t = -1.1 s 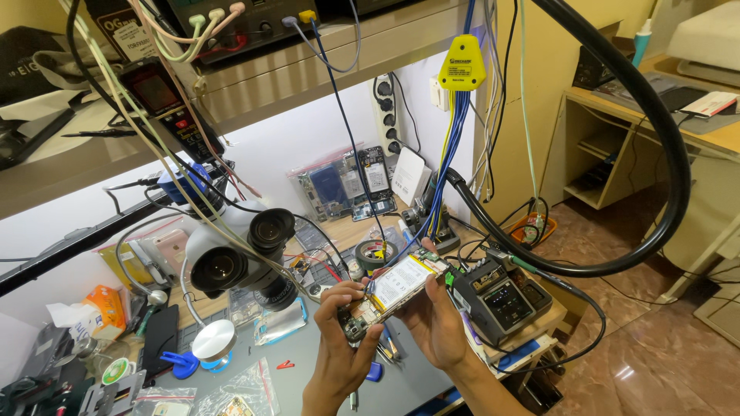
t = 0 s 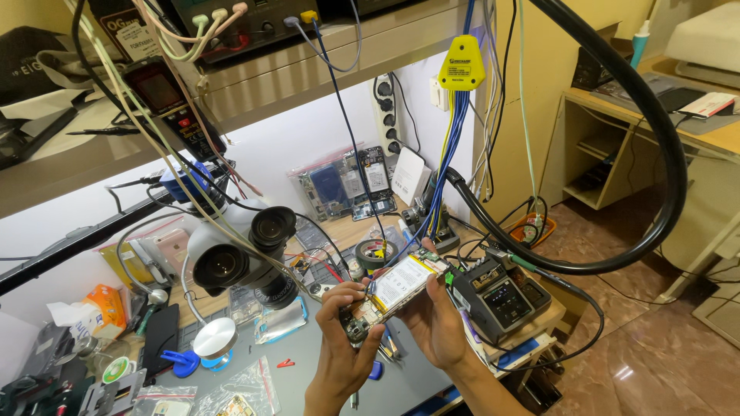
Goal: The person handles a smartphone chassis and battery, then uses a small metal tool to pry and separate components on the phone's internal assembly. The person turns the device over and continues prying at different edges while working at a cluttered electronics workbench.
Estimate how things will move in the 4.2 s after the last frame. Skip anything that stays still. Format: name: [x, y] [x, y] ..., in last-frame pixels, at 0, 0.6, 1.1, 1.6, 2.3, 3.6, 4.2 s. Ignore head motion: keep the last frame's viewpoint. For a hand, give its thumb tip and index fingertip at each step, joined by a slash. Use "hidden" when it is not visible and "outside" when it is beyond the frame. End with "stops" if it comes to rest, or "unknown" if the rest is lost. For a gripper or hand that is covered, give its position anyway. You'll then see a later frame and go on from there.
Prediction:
opened smartphone with exposed battery: [390, 295] [389, 295] [388, 297] [390, 297] [390, 298] [381, 290] [371, 278]
left hand: [377, 331]/[354, 308] [379, 331]/[355, 307] [379, 332]/[355, 308] [380, 334]/[355, 309] [381, 335]/[355, 310] [354, 327]/[337, 310] [330, 302]/[360, 288]
right hand: [432, 282]/[426, 245] [432, 283]/[426, 245] [432, 283]/[425, 246] [434, 284]/[425, 247] [434, 283]/[425, 246] [432, 285]/[424, 245] [414, 272]/[399, 238]

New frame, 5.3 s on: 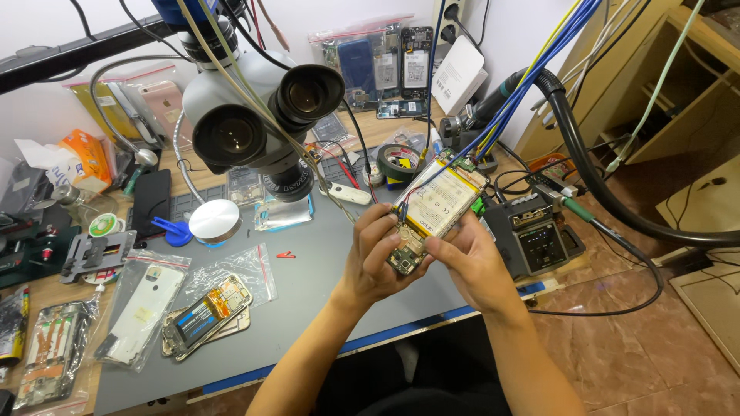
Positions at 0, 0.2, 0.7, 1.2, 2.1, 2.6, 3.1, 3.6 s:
left hand: [436, 262]/[398, 248] [428, 247]/[402, 247] [424, 267]/[399, 247] [427, 264]/[403, 247] [433, 264]/[408, 244] [446, 285]/[415, 250] [399, 267]/[402, 242] [399, 256]/[408, 236]
right hand: [428, 245]/[434, 197] [413, 238]/[432, 200] [411, 240]/[417, 205] [414, 242]/[420, 204] [418, 241]/[424, 205] [419, 243]/[439, 207] [416, 246]/[439, 207] [421, 244]/[433, 211]

